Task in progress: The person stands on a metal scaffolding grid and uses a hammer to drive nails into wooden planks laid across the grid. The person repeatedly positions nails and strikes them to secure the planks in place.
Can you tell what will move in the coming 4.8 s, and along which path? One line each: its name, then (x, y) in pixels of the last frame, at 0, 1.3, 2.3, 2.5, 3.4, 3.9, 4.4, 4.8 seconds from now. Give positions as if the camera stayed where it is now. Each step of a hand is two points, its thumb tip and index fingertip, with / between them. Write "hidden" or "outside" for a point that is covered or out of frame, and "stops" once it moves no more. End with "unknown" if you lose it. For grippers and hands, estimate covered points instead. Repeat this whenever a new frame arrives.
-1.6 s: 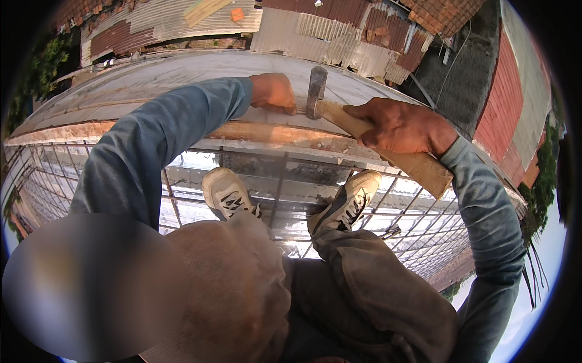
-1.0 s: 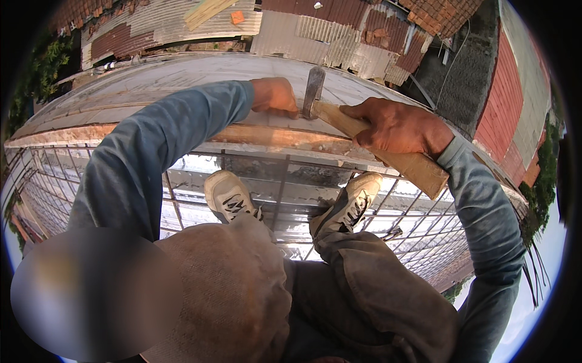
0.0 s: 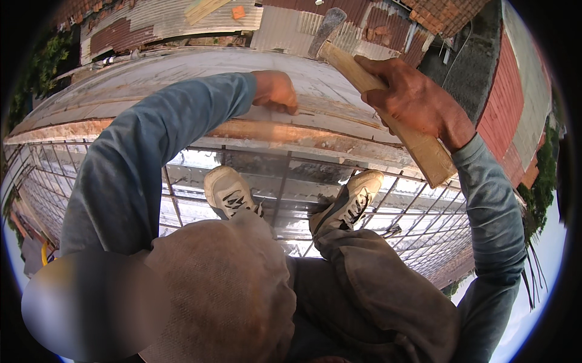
hammer with wooden handle: (382, 100) (386, 107) (424, 94) (426, 97) (487, 123) (467, 147) (471, 133) (505, 107)
small steel nail: hidden hidden (154, 81) (172, 74) hidden hidden hidden hidden
left hand: (294, 114)/(291, 111) (298, 113)/(292, 106) (153, 89)/(151, 80) (171, 75)/(166, 79) (184, 71)/(170, 82) (333, 68)/(320, 76) (343, 117)/(330, 111) (341, 116)/(331, 107)
right hand: (367, 99)/(360, 69) (383, 114)/(369, 81) (426, 97)/(417, 73) (424, 91)/(414, 72) (498, 105)/(481, 91) (473, 143)/(468, 120) (477, 131)/(470, 107) (516, 110)/(503, 76)

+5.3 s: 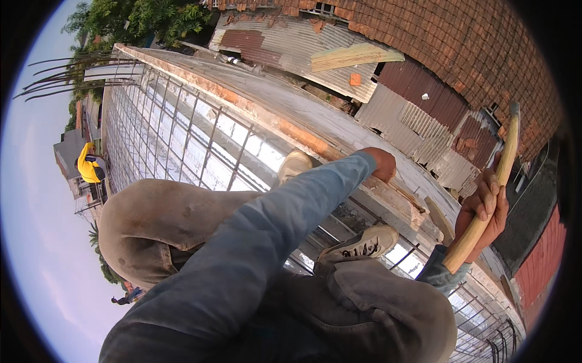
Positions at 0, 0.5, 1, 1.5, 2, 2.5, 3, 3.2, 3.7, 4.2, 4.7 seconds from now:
hammer with wooden handle: (497, 189) (509, 240) (478, 214) (461, 282) (458, 278) (461, 235) (461, 223) (460, 220) (457, 213) (467, 212) (469, 223)
left hand: (385, 185)/(383, 181) (421, 194)/(416, 193) (418, 197)/(413, 196) (412, 181)/(408, 181) (411, 181)/(407, 180) (415, 194)/(410, 192) (416, 196)/(412, 194) (416, 197)/(412, 195) (413, 199)/(408, 198) (412, 201)/(407, 199) (420, 198)/(415, 196)
right hand: (507, 193)/(502, 156) (504, 243)/(511, 222) (471, 211)/(480, 196) (471, 228)/(469, 222) (464, 253)/(463, 242) (457, 234)/(463, 218) (456, 222)/(462, 207) (453, 220)/(458, 207) (454, 228)/(453, 210) (462, 218)/(462, 203) (463, 230)/(463, 218)

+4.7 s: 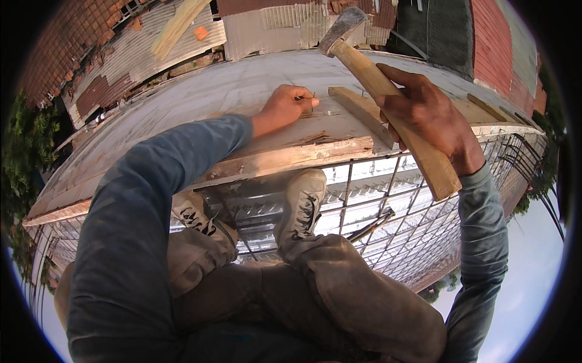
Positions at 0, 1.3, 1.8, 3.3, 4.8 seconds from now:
hammer with wooden handle: (393, 102) (380, 132) (399, 100) (393, 124) (393, 102)
small steel nail: (311, 98) (329, 112) (330, 107) hidden (330, 111)
left hand: (317, 105)/(311, 105) (332, 114)/(327, 113) (333, 111)/(326, 111) (330, 117)/(317, 103) (329, 127)/(294, 108)
right hand: (391, 115)/(380, 101) (395, 136)/(383, 102) (397, 120)/(385, 90) (390, 126)/(385, 92) (396, 112)/(386, 79)

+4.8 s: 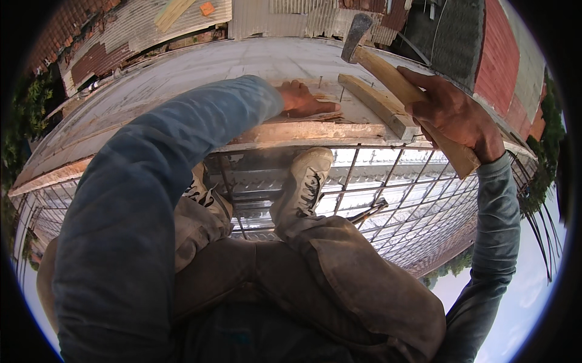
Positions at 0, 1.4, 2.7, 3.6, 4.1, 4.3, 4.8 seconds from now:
hammer with wooden handle: (409, 95) (436, 64) (408, 87) (403, 87) (400, 93) (399, 101) (392, 115)
right hand: (411, 105)/(405, 74) (424, 79)/(417, 35) (410, 99)/(396, 63) (406, 109)/(393, 65) (402, 115)/(389, 77) (408, 118)/(393, 84) (400, 121)/(383, 85)

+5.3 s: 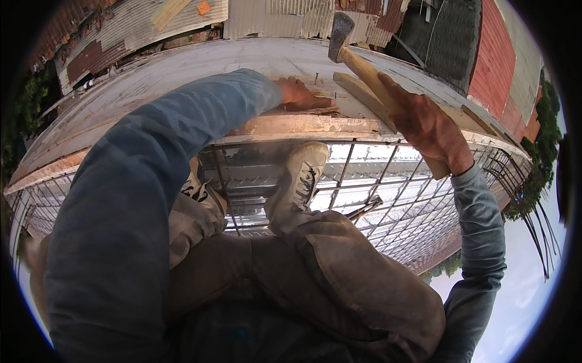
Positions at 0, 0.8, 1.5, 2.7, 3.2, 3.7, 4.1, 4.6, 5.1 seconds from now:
hammer with wooden handle: (389, 98) (387, 111) (452, 196) (379, 190) stops
left hand: (336, 107)/(300, 88) (334, 106)/(304, 95) (329, 88)/(330, 82) (292, 55)/(299, 30) (175, 96)/(166, 96) (175, 97)/(167, 111) (175, 103)/(161, 117) (165, 107)/(159, 116) (156, 114)/(165, 114)
right hand: (397, 123)/(381, 88) (394, 125)/(377, 90) (439, 201)/(452, 193) (381, 185)/(378, 187) (382, 185)/(375, 191) (385, 185)/(375, 187) (383, 185)/(374, 186) (376, 184)/(371, 192) (375, 188)/(376, 188)

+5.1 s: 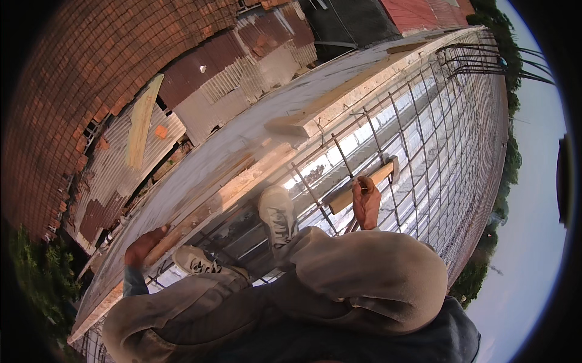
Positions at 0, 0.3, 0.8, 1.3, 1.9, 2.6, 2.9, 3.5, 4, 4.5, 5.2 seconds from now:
long dark metal pincers: (341, 189) (341, 189) (341, 189) (341, 189) (341, 189) (341, 189) (341, 189) (364, 231) (377, 142) (369, 109) (372, 103)
right hand: (357, 184)/(361, 183) (294, 272)/(296, 272) (275, 290)/(279, 288) (299, 272)/(304, 268) (313, 259)/(320, 254) (323, 263)/(330, 266) (327, 268)/(332, 268) (360, 226)/(371, 219) (407, 158)/(408, 147) (405, 109)/(408, 108) (408, 101)/(410, 99)

